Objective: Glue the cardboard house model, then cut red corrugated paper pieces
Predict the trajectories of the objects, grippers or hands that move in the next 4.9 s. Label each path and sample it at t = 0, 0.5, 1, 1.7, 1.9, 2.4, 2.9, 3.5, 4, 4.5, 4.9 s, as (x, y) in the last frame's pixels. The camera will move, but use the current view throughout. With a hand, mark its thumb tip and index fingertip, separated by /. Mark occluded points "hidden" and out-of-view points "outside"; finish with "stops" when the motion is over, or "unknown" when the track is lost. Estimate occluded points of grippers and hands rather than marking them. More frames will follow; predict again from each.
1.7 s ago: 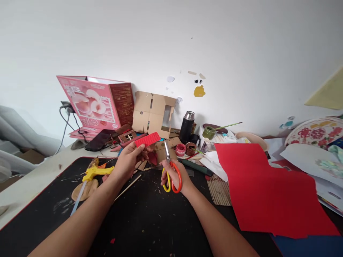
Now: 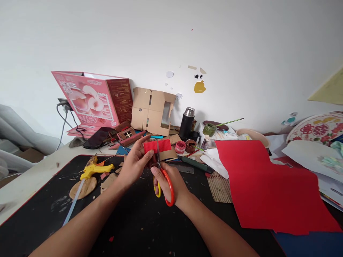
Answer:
left hand: (156, 149)/(152, 136) (155, 148)/(150, 135) (156, 149)/(152, 137) (156, 149)/(152, 137) (157, 148)/(152, 137) (146, 140)/(149, 137) (155, 147)/(150, 155) (154, 148)/(149, 154) (154, 148)/(150, 152) (151, 144)/(148, 155) (152, 144)/(148, 156)

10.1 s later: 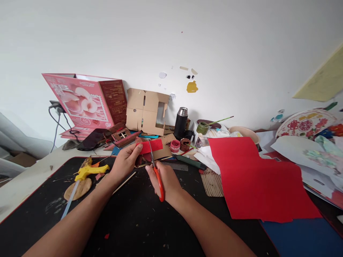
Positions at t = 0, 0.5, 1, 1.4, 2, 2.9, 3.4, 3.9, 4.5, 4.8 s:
scissors with red and yellow handles: (155, 169) (156, 170) (157, 170) (160, 173) (182, 181) (180, 189) stops
red corrugated paper piece: (147, 146) (147, 147) (147, 147) (145, 147) (142, 145) (146, 148) (151, 155) (159, 172) stops
small red corrugated paper square: hidden hidden (153, 150) (153, 150) (153, 150) (157, 149) (159, 141) (159, 147) (156, 157) (154, 154)
left hand: (145, 144)/(142, 156) (145, 145)/(142, 157) (145, 144)/(142, 157) (142, 145)/(141, 157) (137, 142)/(135, 155) (142, 145)/(138, 158) (149, 152)/(144, 164) (154, 155)/(155, 156) (157, 157)/(152, 164) (156, 155)/(150, 162)
right hand: (144, 168)/(148, 173) (146, 168)/(150, 174) (147, 166)/(150, 174) (149, 163)/(153, 172) (172, 184)/(179, 181) (157, 152)/(164, 154) (163, 141)/(166, 148) (164, 148)/(169, 153) (164, 147)/(164, 153) (163, 147)/(163, 153)

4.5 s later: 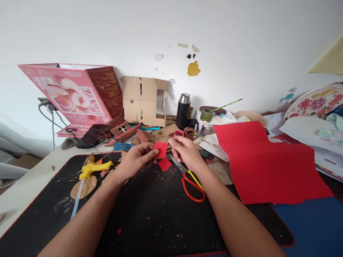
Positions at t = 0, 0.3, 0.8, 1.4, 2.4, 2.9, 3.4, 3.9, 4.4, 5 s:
small red corrugated paper square: (161, 150) (159, 147) (161, 150) (159, 150) (153, 145) (152, 145) (151, 144) (150, 144) (152, 145) (143, 140)
left hand: (162, 150)/(157, 157) (161, 148)/(155, 155) (160, 148)/(156, 156) (156, 144)/(153, 150) (161, 146)/(158, 151) (161, 146)/(157, 151) (159, 144)/(156, 150) (159, 144)/(156, 149) (161, 145)/(158, 150) (152, 140)/(152, 145)
right hand: (168, 139)/(169, 145) (167, 139)/(167, 145) (165, 142)/(167, 146) (164, 141)/(165, 148) (163, 144)/(165, 150) (162, 147)/(168, 155) (160, 148)/(163, 152) (161, 144)/(165, 154) (159, 144)/(163, 151) (169, 144)/(170, 149)

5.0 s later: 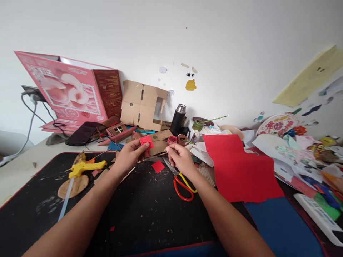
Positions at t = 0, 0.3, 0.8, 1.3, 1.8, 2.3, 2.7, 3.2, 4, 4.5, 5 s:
scissors with red and yellow handles: (179, 181) (179, 181) (178, 180) (182, 179) (167, 181) (180, 142) (183, 149) (172, 156) (161, 166) stops
red corrugated paper piece: (158, 166) (158, 166) (158, 166) (158, 166) (159, 164) (161, 163) (162, 161) (148, 141) (139, 135) (141, 138) (148, 142)
small red corrugated paper square: (146, 142) (145, 141) (143, 141) (146, 142) (157, 151) (159, 163) (161, 159) (146, 139) (136, 133) (138, 136) (145, 141)
left hand: (154, 143)/(150, 147) (152, 142)/(150, 145) (151, 141)/(148, 145) (152, 144)/(149, 149) (161, 155)/(159, 160) (166, 164)/(158, 169) (167, 161)/(164, 164) (152, 141)/(149, 148) (142, 135)/(141, 143) (144, 136)/(142, 146) (151, 142)/(147, 153)
right hand: (166, 148)/(166, 152) (183, 171)/(183, 168) (185, 188)/(182, 180) (180, 178)/(183, 175) (161, 177)/(161, 173) (179, 135)/(172, 139) (180, 141)/(172, 145) (173, 148)/(158, 150) (163, 167)/(144, 162) (155, 162)/(149, 163) (151, 165)/(151, 167)

